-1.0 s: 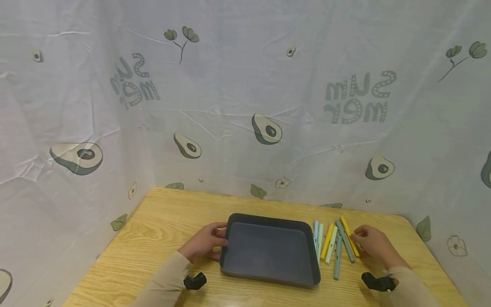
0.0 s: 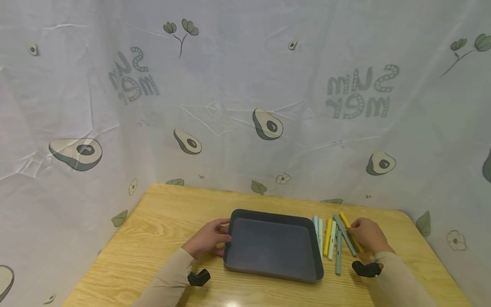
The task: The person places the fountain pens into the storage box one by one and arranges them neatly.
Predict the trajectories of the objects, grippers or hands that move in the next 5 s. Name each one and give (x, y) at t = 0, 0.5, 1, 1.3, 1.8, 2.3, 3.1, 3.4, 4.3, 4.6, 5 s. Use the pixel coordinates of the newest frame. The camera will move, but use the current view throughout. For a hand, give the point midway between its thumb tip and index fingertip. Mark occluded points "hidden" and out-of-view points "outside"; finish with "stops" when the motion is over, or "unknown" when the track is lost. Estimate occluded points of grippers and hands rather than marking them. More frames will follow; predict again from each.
yellow fountain pen: (351, 232) (358, 229) (358, 229) (360, 229) (361, 230) (355, 231) (329, 233) (315, 233) (267, 238) (254, 236) (248, 238)
right hand: (354, 230) (361, 225) (361, 225) (363, 225) (365, 225) (360, 223) (332, 224) (317, 225) (270, 230) (257, 231) (251, 234)

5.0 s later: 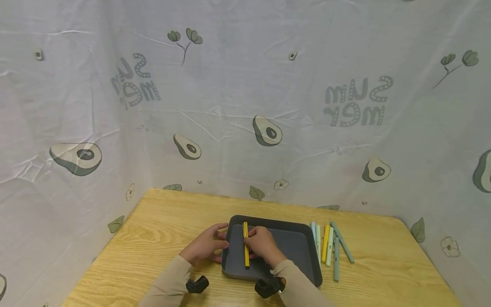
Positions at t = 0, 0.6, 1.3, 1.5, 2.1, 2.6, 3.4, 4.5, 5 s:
yellow fountain pen: (246, 244) (238, 246) (231, 245) stops
gray-green fountain pen: (342, 242) (342, 242) (342, 242) (342, 242) (342, 242) (343, 242) (353, 250) (352, 255) (354, 261)
right hand: (250, 239) (243, 235) (241, 235) (253, 233) (352, 233) (348, 242) (357, 252) (353, 254) (356, 257)

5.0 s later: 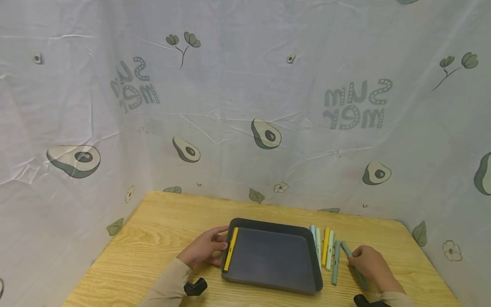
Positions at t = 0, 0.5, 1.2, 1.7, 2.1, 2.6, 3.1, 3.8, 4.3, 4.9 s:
gray-green fountain pen: (354, 264) (352, 257) (351, 247) (345, 246) (332, 247) (304, 247) (272, 249) (251, 250) (242, 251) (239, 250)

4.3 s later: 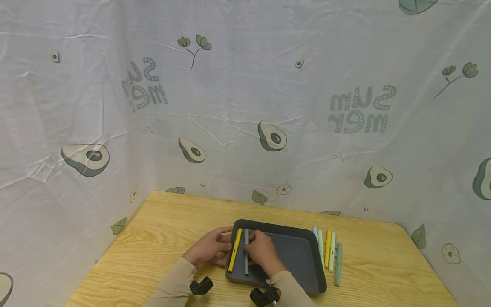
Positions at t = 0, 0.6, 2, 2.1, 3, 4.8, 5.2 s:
right hand: (251, 243) (248, 241) (314, 229) (329, 232) (345, 255) (351, 261) (351, 261)

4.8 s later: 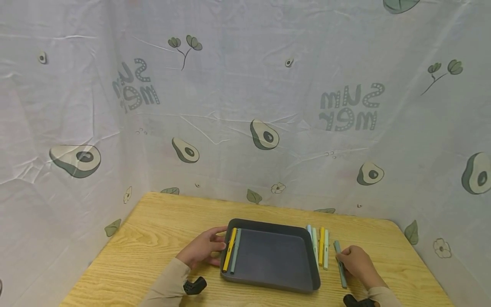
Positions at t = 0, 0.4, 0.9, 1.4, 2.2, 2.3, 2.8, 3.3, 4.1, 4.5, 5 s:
gray-green fountain pen: (341, 263) (341, 263) (345, 263) (347, 256) (338, 245) (336, 245) (321, 243) (300, 244) (262, 247) (252, 250) (244, 251)
right hand: (344, 257) (345, 258) (348, 253) (349, 242) (341, 231) (339, 231) (324, 230) (304, 232) (266, 236) (255, 240) (250, 241)

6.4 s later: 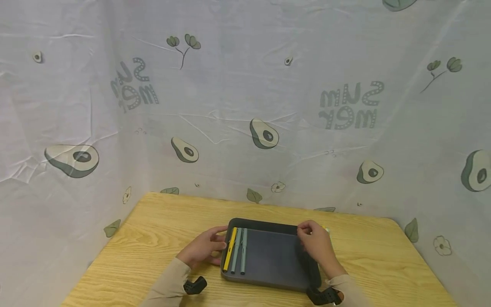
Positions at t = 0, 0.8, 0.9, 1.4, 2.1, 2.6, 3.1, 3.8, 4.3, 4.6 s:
pale mint fountain pen: (326, 248) (326, 248) (326, 248) (331, 247) (333, 252) (341, 258) (351, 266) (357, 268) stops
right hand: (303, 229) (337, 241) (335, 240) (333, 242) (335, 247) (342, 252) (353, 260) (355, 261) stops

